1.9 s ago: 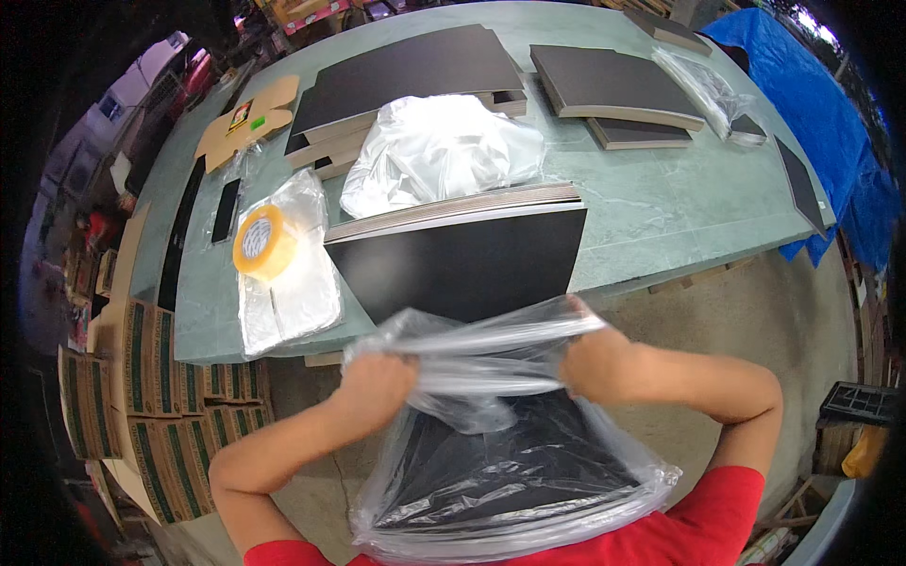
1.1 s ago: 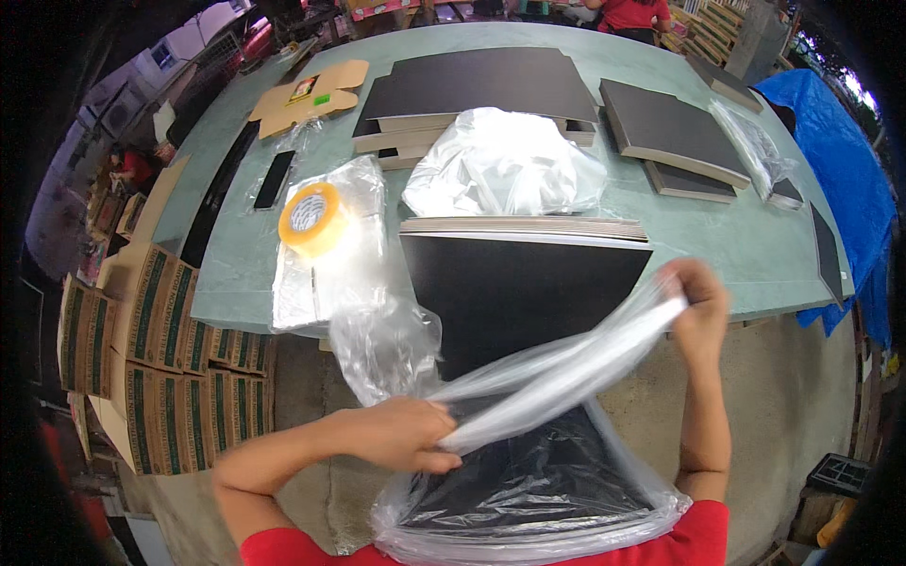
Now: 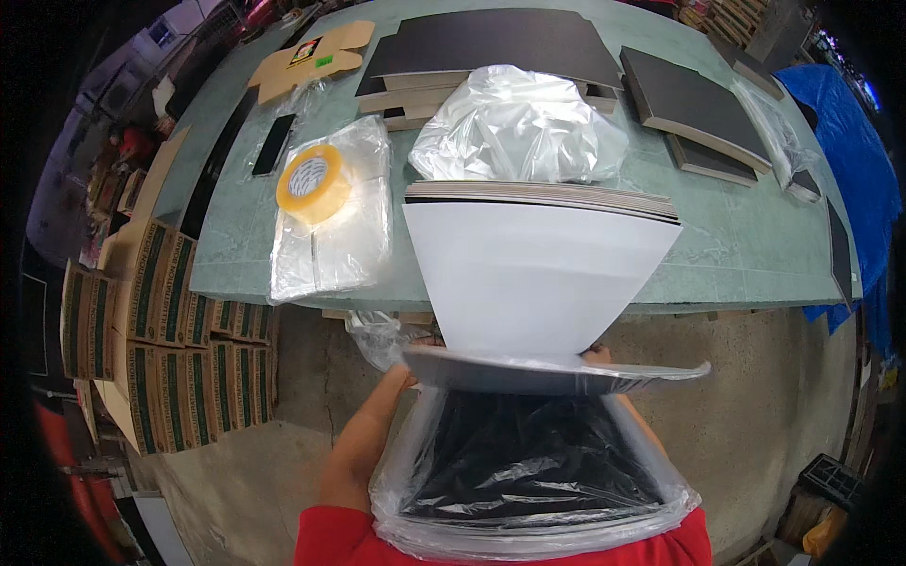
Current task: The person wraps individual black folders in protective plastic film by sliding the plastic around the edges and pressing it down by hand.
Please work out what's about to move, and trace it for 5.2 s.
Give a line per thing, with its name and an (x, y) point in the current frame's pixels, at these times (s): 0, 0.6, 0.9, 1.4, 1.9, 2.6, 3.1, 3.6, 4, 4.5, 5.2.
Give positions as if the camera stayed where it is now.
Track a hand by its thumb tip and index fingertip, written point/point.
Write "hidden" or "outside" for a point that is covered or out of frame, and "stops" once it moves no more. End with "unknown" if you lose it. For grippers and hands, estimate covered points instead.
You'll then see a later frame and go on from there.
black and white board: (531, 374) (528, 451) (526, 438) (526, 438) (526, 438) (526, 438) (526, 438) (526, 438) (526, 438) (526, 438) hidden
black and white board: (531, 276) (531, 276) (531, 276) (531, 276) (531, 276) (531, 276) (531, 276) (531, 276) (531, 276) (532, 289) (508, 439)
clear plastic sleeve: (538, 374) (528, 450) (525, 446) (525, 446) (525, 446) (525, 446) (525, 446) (525, 446) (525, 446) (525, 446) hidden
clear plastic sleeve: (379, 337) (388, 335) (539, 305) (536, 354) (544, 337) (560, 353) (579, 378) (533, 357) (552, 349) (565, 275) (518, 440)
left hand: (446, 359)/(448, 353) (498, 381)/(500, 372) (539, 317)/(551, 284) (500, 315)/(496, 311) (519, 334)/(507, 328) (553, 344)/(552, 331) (542, 371)/(533, 394) (451, 375)/(448, 371) (442, 397)/(437, 390) (378, 273)/(416, 219) (431, 339)/(436, 337)
right hand: (588, 355)/(587, 353) (539, 402)/(531, 383) (539, 345)/(527, 330) (570, 354)/(562, 338) (566, 329)/(567, 341) (594, 320)/(594, 302) (605, 421)/(610, 396) (616, 397)/(619, 358) (646, 342)/(651, 325) (693, 305)/(673, 261) (603, 338)/(602, 337)

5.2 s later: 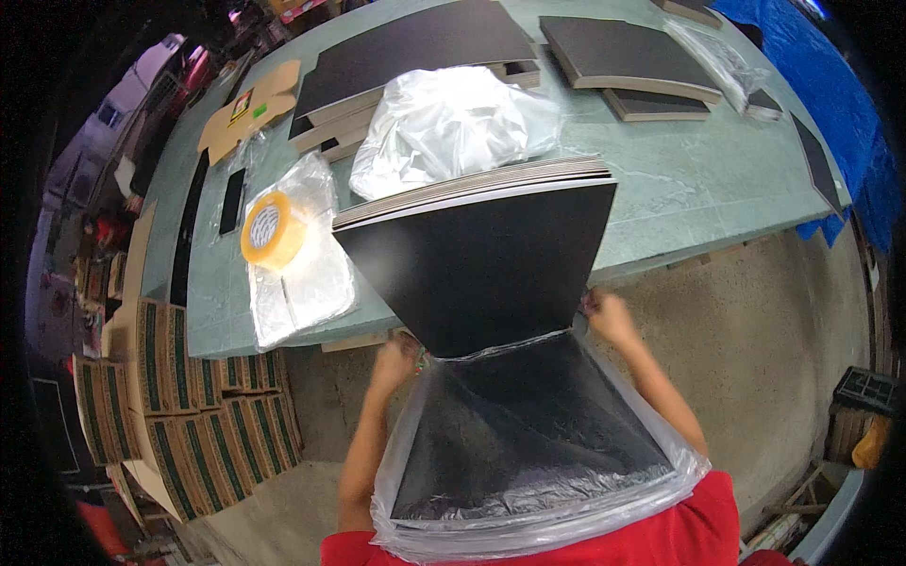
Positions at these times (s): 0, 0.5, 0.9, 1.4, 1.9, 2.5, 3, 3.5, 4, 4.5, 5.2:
clear plastic sleeve: (521, 432) (517, 431) (513, 418) (512, 415) (513, 413) (514, 433) (530, 442) stops
bunch of clear plastic sleeves: hidden hidden (472, 124) (477, 120) (483, 115) (292, 210) (473, 297) (446, 309) (389, 357) (476, 313) (494, 326)
left hand: (412, 353)/(418, 350) (464, 398)/(475, 384) (487, 129)/(484, 107) (462, 69)/(454, 70) (459, 70)/(453, 65) (404, 342)/(409, 327) (413, 272)/(426, 265) (514, 336)/(506, 294) (372, 346)/(377, 337) (447, 329)/(451, 312) (536, 350)/(514, 354)
right hand: (586, 309)/(585, 309) (526, 394)/(505, 391) (518, 390)/(497, 386) (517, 388)/(496, 383) (518, 387)/(497, 382) (528, 372)/(513, 364) (545, 322)/(526, 311) (516, 317)/(510, 311) (609, 282)/(597, 293) (564, 296)/(557, 296) (562, 299)/(543, 319)

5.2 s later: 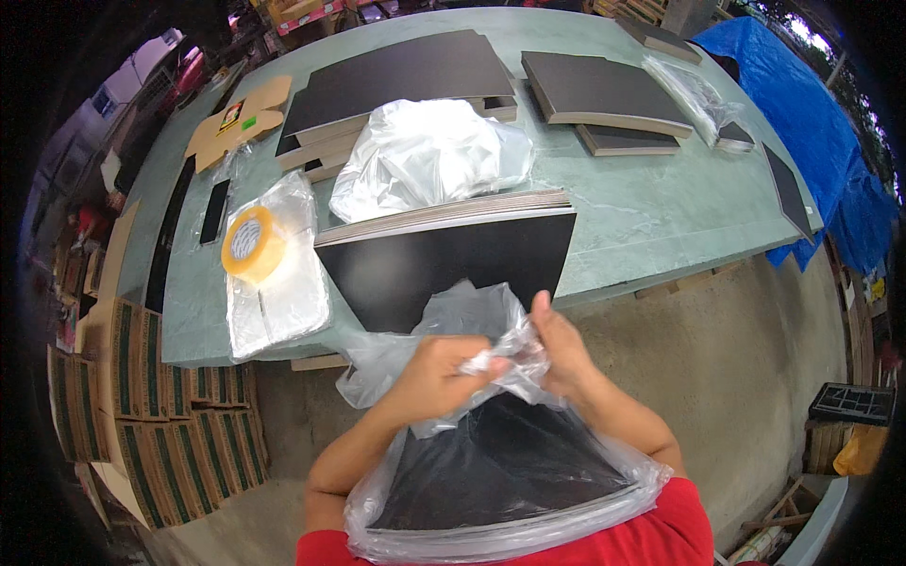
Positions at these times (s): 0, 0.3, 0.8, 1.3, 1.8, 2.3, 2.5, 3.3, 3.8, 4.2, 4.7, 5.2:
black and white board: (450, 272) (450, 272) (450, 272) (450, 272) (450, 272) (450, 272) (450, 272) (458, 305) (490, 411) (493, 457) (487, 459) (494, 365)
bunch of clear plastic sleeves: (460, 347) (471, 340) (321, 363) (384, 385) (356, 343) (384, 356) (333, 347) (333, 384) (307, 409) (366, 421) (367, 408) (353, 429)
clear plastic sleeve: hidden hidden (461, 351) (443, 326) (478, 359) (478, 382) (472, 344) (441, 281) (488, 412) (497, 477) (486, 472) (492, 366)
left hand: (500, 370)/(479, 375) (436, 373)/(430, 371) (370, 367)/(371, 363) (348, 332)/(343, 330) (437, 349)/(437, 343) (418, 449)/(428, 425) (383, 385)/(387, 368) (310, 307)/(329, 245) (366, 420)/(383, 402) (371, 453)/(381, 440) (380, 431)/(383, 421) (418, 386)/(408, 371)
right hand: (525, 323)/(507, 341) (566, 329)/(549, 328) (518, 358)/(512, 366) (554, 327)/(546, 341) (491, 311)/(475, 321) (514, 415)/(511, 403) (553, 373)/(554, 361) (609, 268)/(579, 223) (572, 372)/(564, 368) (610, 435)/(602, 427) (581, 426)/(567, 422) (545, 334)/(548, 334)

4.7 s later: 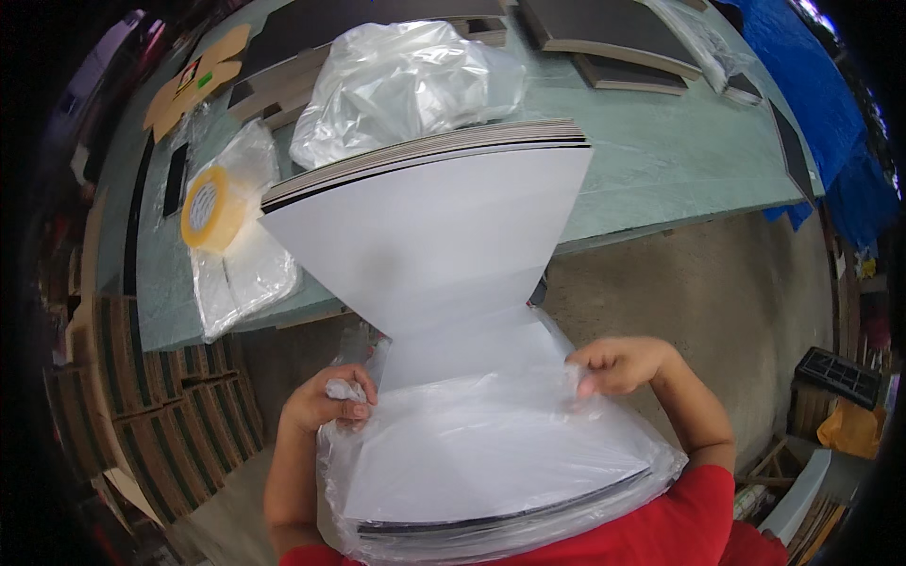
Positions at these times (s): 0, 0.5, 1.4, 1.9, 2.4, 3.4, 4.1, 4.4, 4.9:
black and white board: (481, 424) (480, 314) (548, 401) (487, 421) (480, 465) stops
bunch of clear plastic sleeves: (347, 382) (340, 391) (377, 391) (355, 362) (400, 326) (377, 338) (302, 352) (277, 336) (335, 341)
clear plastic sleeve: (481, 439) (473, 320) (544, 404) (486, 422) (479, 473) stops
clear plastic sleeve: hidden hidden hidden hidden hidden (499, 308) (508, 295) (503, 380) (528, 294)
left hand: (364, 407)/(366, 393) (403, 340)/(392, 323) outside/(521, 517) (442, 368)/(440, 359) (410, 275)/(407, 269) (471, 321)/(453, 309) (472, 341)/(456, 331) (435, 373)/(434, 366) (441, 407)/(431, 385)
right hand: (583, 390)/(567, 382) (537, 278)/(540, 276) (521, 337)/(517, 329) (494, 385)/(484, 357) (495, 313)/(492, 313) (508, 283)/(507, 300) (548, 314)/(521, 301) (573, 416)/(559, 428) (588, 283)/(586, 268)

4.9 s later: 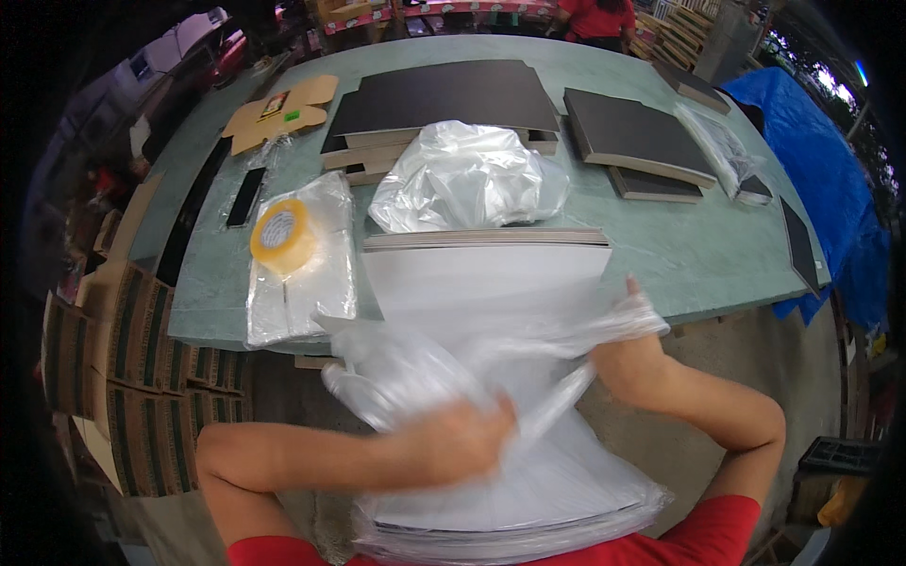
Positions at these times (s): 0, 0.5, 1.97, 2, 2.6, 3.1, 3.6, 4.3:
black and white board: (488, 294) (488, 294) (501, 465) (501, 466) (510, 463) stops
bunch of clear plastic sleeves: (389, 371) (344, 371) (376, 394) (380, 391) (460, 397) (460, 370) (372, 369) (399, 393)
clear plastic sleeve: (552, 361) (431, 325) (501, 465) (501, 466) (510, 463) stops
clear plastic sleeve: hidden hidden hidden hidden hidden hidden (517, 348) (491, 387)
left hand: (467, 442)/(463, 423) (307, 315)/(302, 278) (465, 399)/(456, 391) (473, 390)/(464, 380) (466, 365)/(459, 313) (515, 386)/(509, 336) (318, 338)/(323, 337) (437, 355)/(436, 359)
right hand: (600, 361)/(599, 349) (610, 317)/(597, 277) (503, 423)/(501, 402) (497, 422)/(496, 404) (515, 408)/(501, 388) (521, 374)/(524, 378) (577, 355)/(571, 356) (543, 370)/(544, 382)

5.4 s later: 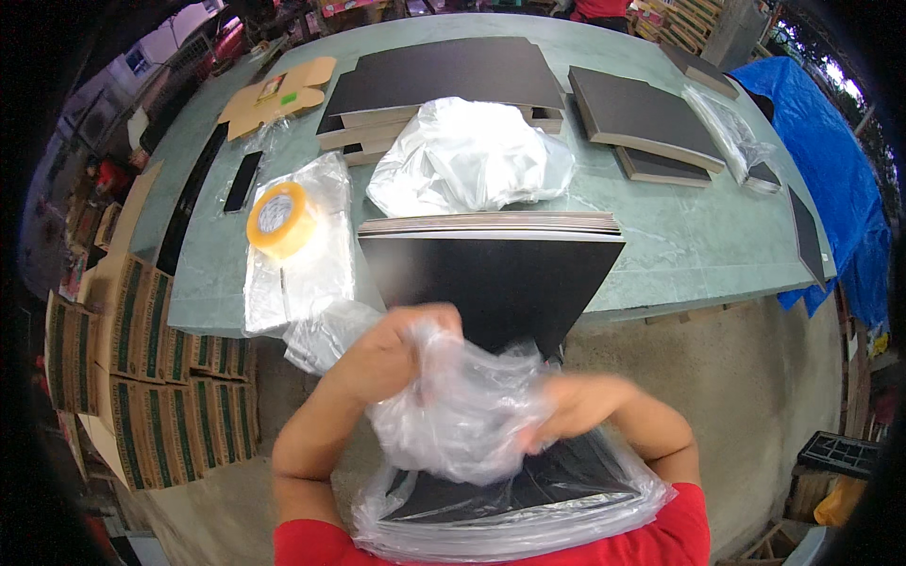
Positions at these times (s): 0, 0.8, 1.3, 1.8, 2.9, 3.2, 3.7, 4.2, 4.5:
black and white board: (488, 287) (488, 287) (488, 287) (490, 373) (499, 456) (505, 463) stops
bunch of clear plastic sleeves: (328, 337) (371, 343) (338, 342) (332, 328) (347, 374) (363, 365) (454, 367) (385, 367) (386, 362)
clear plastic sleeve: (464, 408) (526, 392) (429, 303) (486, 372) (498, 455) (505, 468) stops
left hand: (438, 362)/(445, 366) (434, 446)/(431, 441) (300, 266)/(299, 239) (348, 384)/(361, 349) (457, 431)/(459, 427) (507, 329)/(500, 324) (454, 298)/(458, 289) (499, 372)/(477, 369) (492, 368)/(471, 361)
right hand: (531, 419)/(510, 407) (598, 368)/(591, 357) (602, 311)/(583, 267) (651, 352)/(640, 333) (515, 437)/(500, 414) (491, 372)/(482, 376) (518, 377)/(515, 372) (558, 309)/(556, 317) (527, 349)/(532, 354)

